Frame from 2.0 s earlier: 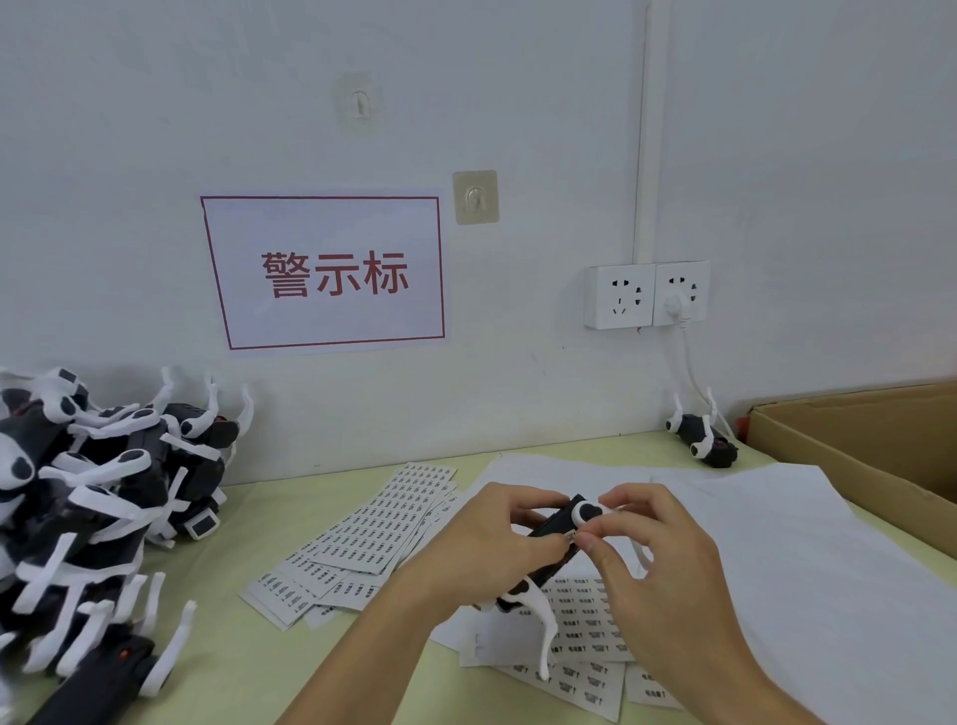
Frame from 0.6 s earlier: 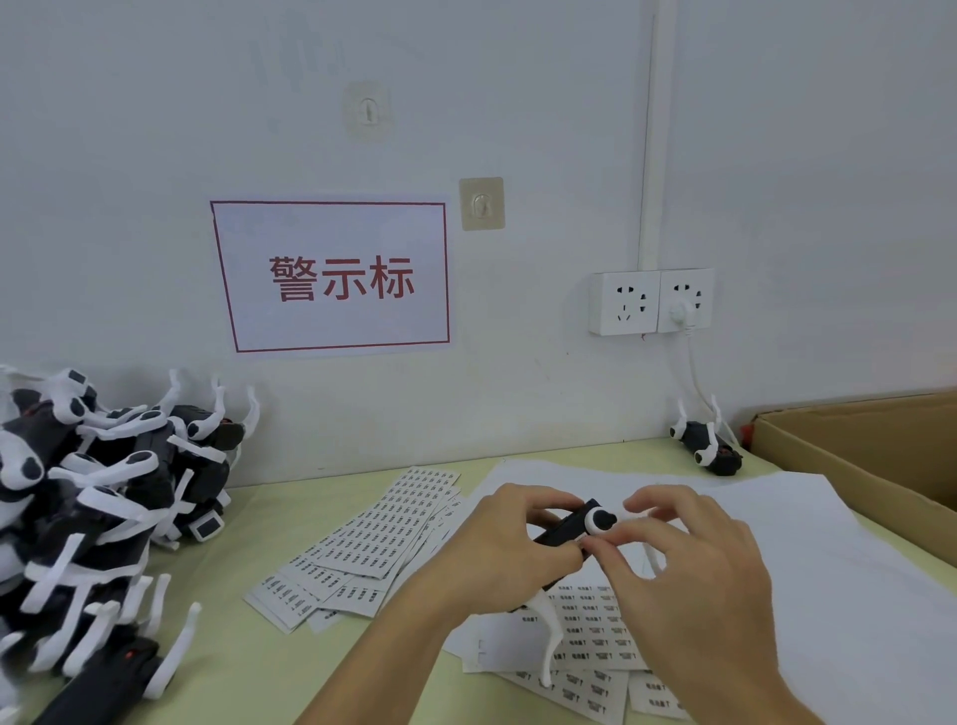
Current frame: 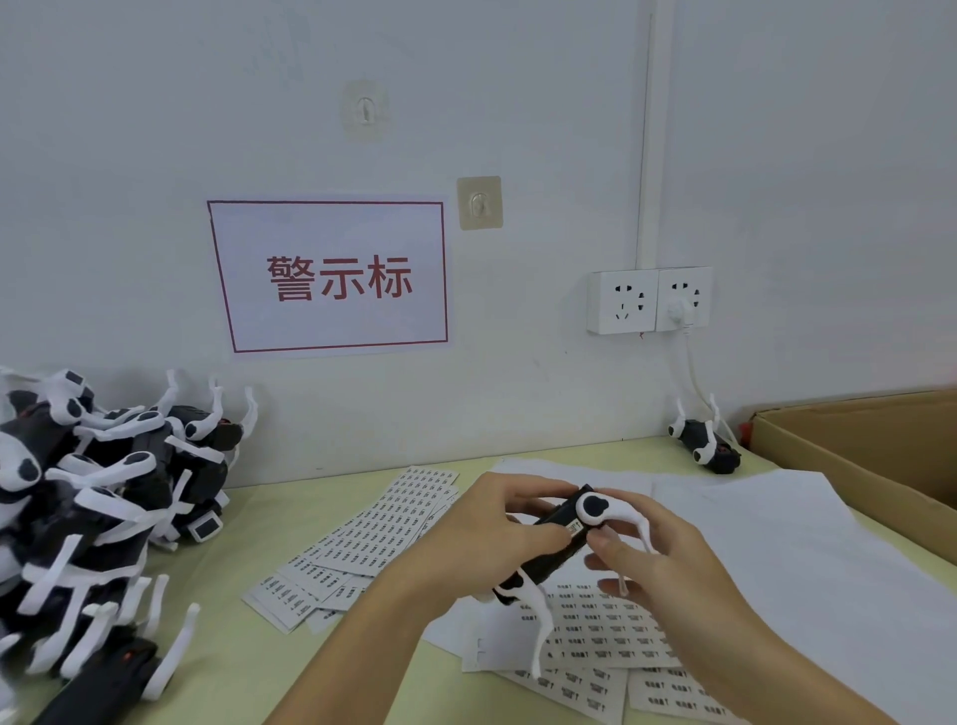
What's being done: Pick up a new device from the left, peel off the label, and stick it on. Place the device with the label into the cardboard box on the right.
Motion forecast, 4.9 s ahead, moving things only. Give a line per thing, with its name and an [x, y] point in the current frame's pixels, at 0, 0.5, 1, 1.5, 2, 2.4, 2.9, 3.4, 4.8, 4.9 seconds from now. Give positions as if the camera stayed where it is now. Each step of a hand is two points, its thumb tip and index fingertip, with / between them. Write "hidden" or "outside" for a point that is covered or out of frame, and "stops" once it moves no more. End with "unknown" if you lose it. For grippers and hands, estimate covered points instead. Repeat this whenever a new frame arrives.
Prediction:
black and white robot dog toy: [553, 544] [553, 546] [553, 552] [557, 550] [573, 515] [551, 499] [555, 506] outside hidden hidden
small white sticker label: [574, 526] [576, 529] [577, 532] [579, 532] [597, 507] [563, 516] [577, 500] hidden hidden hidden
left hand: [570, 523]/[593, 482] [586, 525]/[597, 490] [574, 527]/[604, 493] [550, 530]/[595, 495] [535, 487]/[536, 493] [496, 464]/[498, 451] [481, 464]/[506, 466] [435, 513]/[462, 524] unknown
right hand: [587, 529]/[578, 497] [586, 533]/[579, 501] [603, 504]/[577, 488] [607, 500]/[579, 487] [631, 494]/[614, 485] [592, 550]/[609, 504] [598, 507]/[574, 514] [845, 456]/[872, 421] unknown

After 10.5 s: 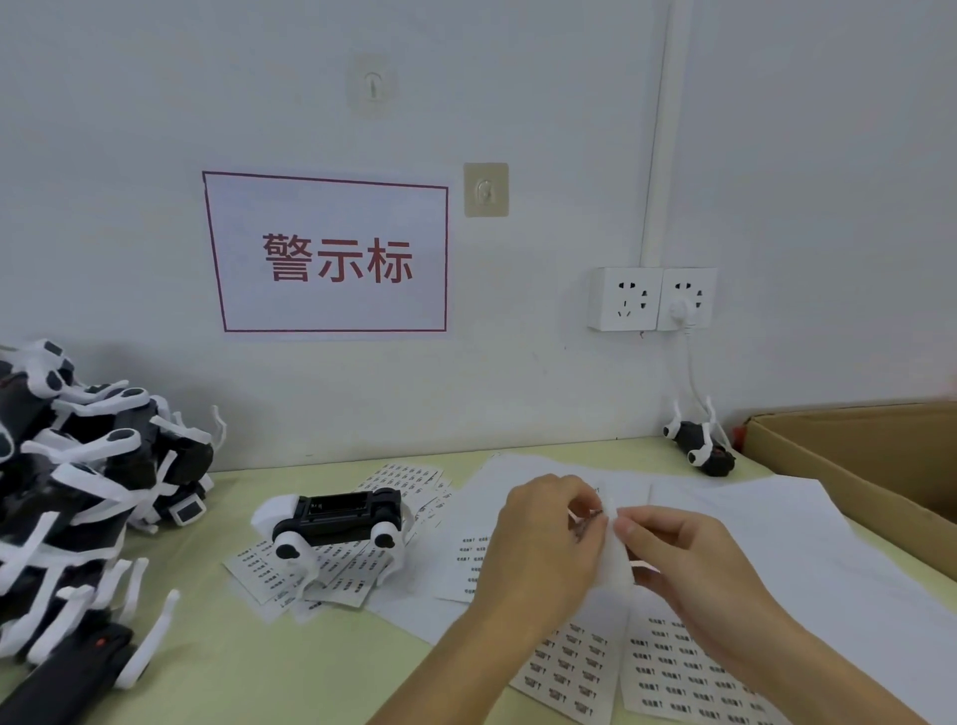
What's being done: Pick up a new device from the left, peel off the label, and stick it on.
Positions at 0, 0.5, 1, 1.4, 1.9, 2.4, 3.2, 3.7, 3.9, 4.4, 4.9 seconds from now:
white sheet of printed labels: [546, 556] [540, 545] [545, 534] [542, 537] [541, 540] [544, 547] [537, 543] [533, 541] [533, 540] [537, 543] [553, 551]
left hand: [603, 506]/[607, 504] [597, 506]/[603, 530] [601, 517]/[615, 516] [597, 516]/[614, 523] [597, 528]/[610, 541] [596, 531]/[604, 538] [606, 529]/[620, 537] [598, 528]/[610, 544] [592, 533]/[603, 546] [601, 527]/[607, 539] [543, 522]/[554, 527]
right hand: [614, 521]/[592, 525] [608, 529]/[593, 532] [608, 528]/[599, 524] [606, 533]/[599, 527] [598, 541]/[586, 542] [608, 542]/[597, 536] [601, 539]/[593, 557] [597, 544]/[578, 560] [598, 542]/[582, 548] [600, 547]/[580, 551] [621, 539]/[622, 534]

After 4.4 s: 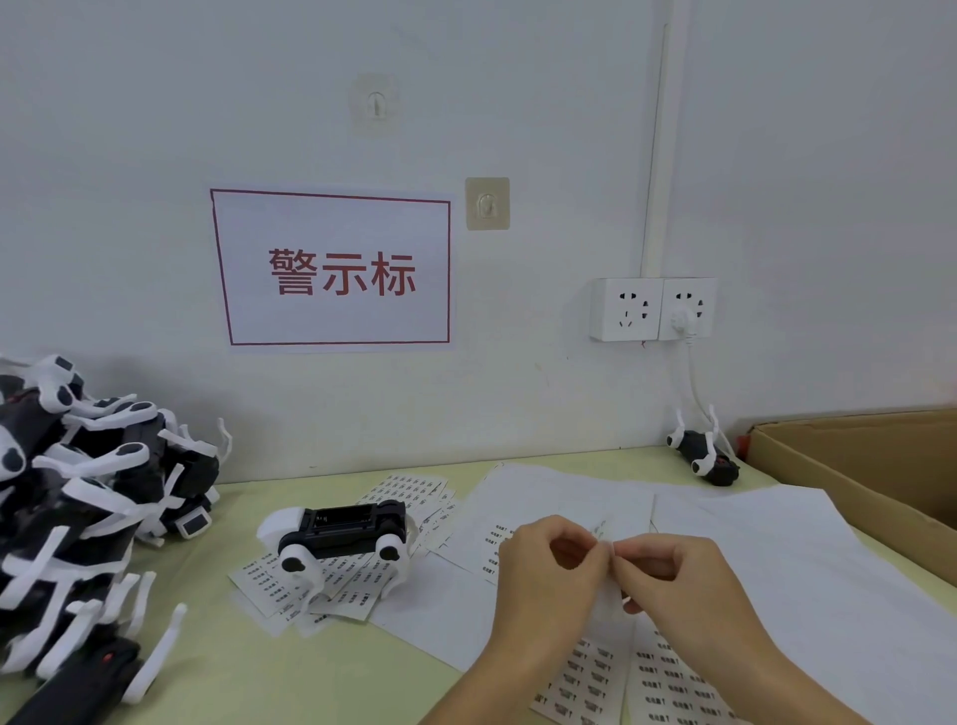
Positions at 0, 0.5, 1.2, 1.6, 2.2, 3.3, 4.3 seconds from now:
black and white robot dog toy: [338, 531] [338, 531] [338, 531] [338, 531] [338, 531] [374, 502] [525, 592]
small white sticker label: hidden hidden [571, 553] [576, 550] [593, 529] [604, 539] [611, 535]
left hand: [605, 539]/[611, 551] [547, 534]/[558, 539] [572, 548]/[574, 561] [581, 571]/[587, 578] [606, 571]/[611, 517] [418, 498]/[401, 500] [550, 580]/[581, 545]
right hand: [604, 559]/[585, 563] [625, 550]/[627, 545] [602, 576]/[569, 564] [601, 578]/[570, 565] [614, 562]/[583, 548] [601, 552]/[596, 546] [610, 531]/[606, 544]

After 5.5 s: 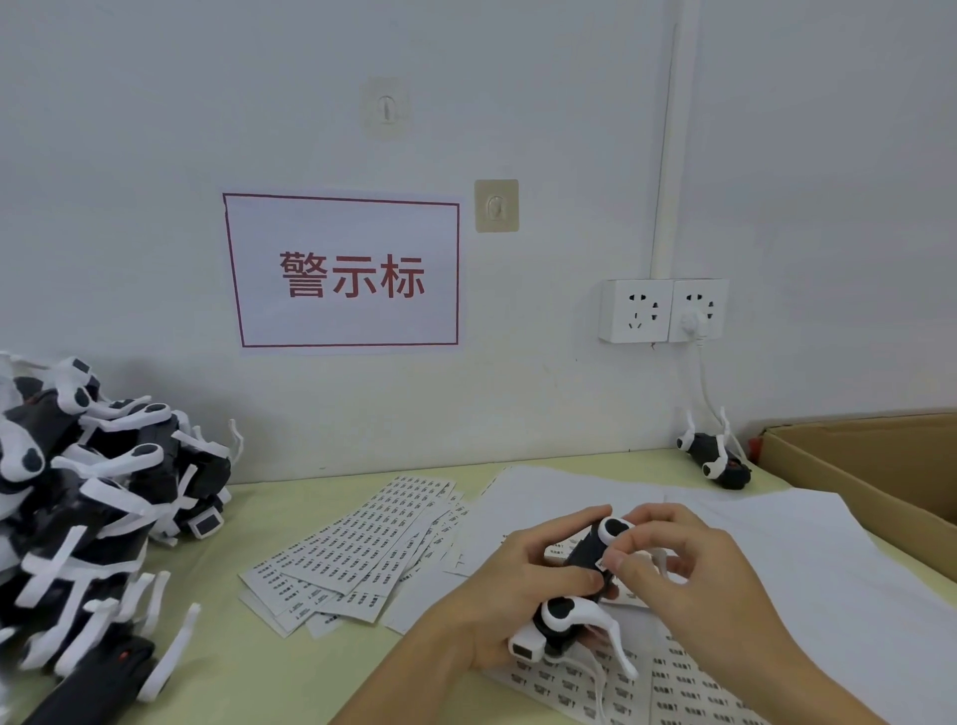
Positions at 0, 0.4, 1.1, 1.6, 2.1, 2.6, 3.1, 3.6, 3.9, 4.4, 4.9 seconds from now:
black and white robot dog toy: [573, 589] [577, 588] [576, 587] [578, 586] [581, 586] [583, 584] [589, 591] [585, 592] [577, 596] [598, 535] [593, 535]
small white sticker label: [604, 564] [606, 563] hidden hidden hidden [613, 561] hidden hidden hidden [624, 534] [616, 546]
left hand: [603, 589]/[619, 515] [612, 584]/[627, 512] [611, 569]/[623, 512] [609, 570]/[625, 515] [609, 572]/[628, 514] [612, 578]/[633, 514] [615, 582]/[636, 521] [611, 570]/[635, 521] [604, 573]/[633, 528] [588, 510]/[578, 502] [580, 526]/[568, 485]
right hand: [602, 558]/[603, 571] [603, 556]/[605, 565] [601, 562]/[603, 566] [605, 567]/[607, 569] [602, 567]/[611, 567] [611, 559]/[623, 520] [614, 575]/[614, 526] [599, 562]/[590, 519] [601, 574]/[594, 533] [623, 528]/[638, 511] [610, 544]/[618, 511]

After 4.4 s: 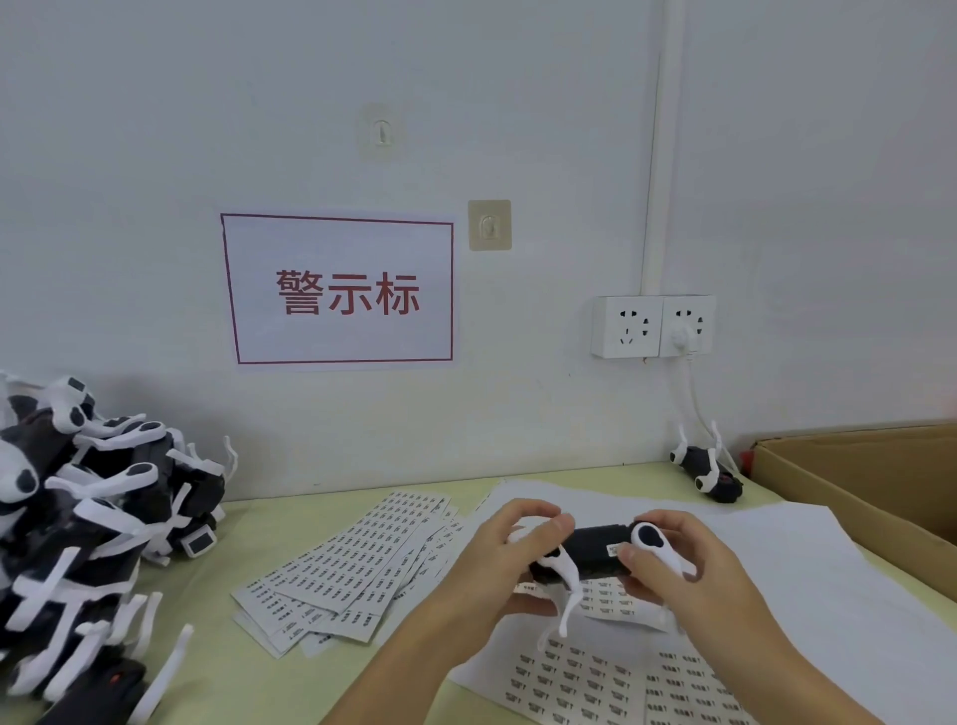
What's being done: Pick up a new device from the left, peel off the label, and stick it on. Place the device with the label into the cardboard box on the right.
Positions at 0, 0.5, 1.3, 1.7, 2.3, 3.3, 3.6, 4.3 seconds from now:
black and white robot dog toy: [591, 552] [585, 552] [583, 562] [602, 569] hidden hidden hidden hidden
black and white robot dog toy: [199, 489] [199, 489] [199, 489] [199, 489] [199, 489] [199, 489] [199, 489] [187, 471]
left hand: [581, 526]/[571, 518] [573, 542]/[561, 501] [550, 526]/[532, 506] [490, 514]/[526, 528] [499, 520]/[534, 533] [481, 502]/[485, 505] [339, 492]/[362, 459] [237, 464]/[230, 451]
right hand: [616, 544]/[630, 527] [603, 560]/[610, 527] [611, 577]/[596, 570] [652, 584]/[627, 595] [770, 497]/[750, 490] [673, 613]/[647, 587] [671, 600]/[645, 575] [666, 596]/[642, 575]

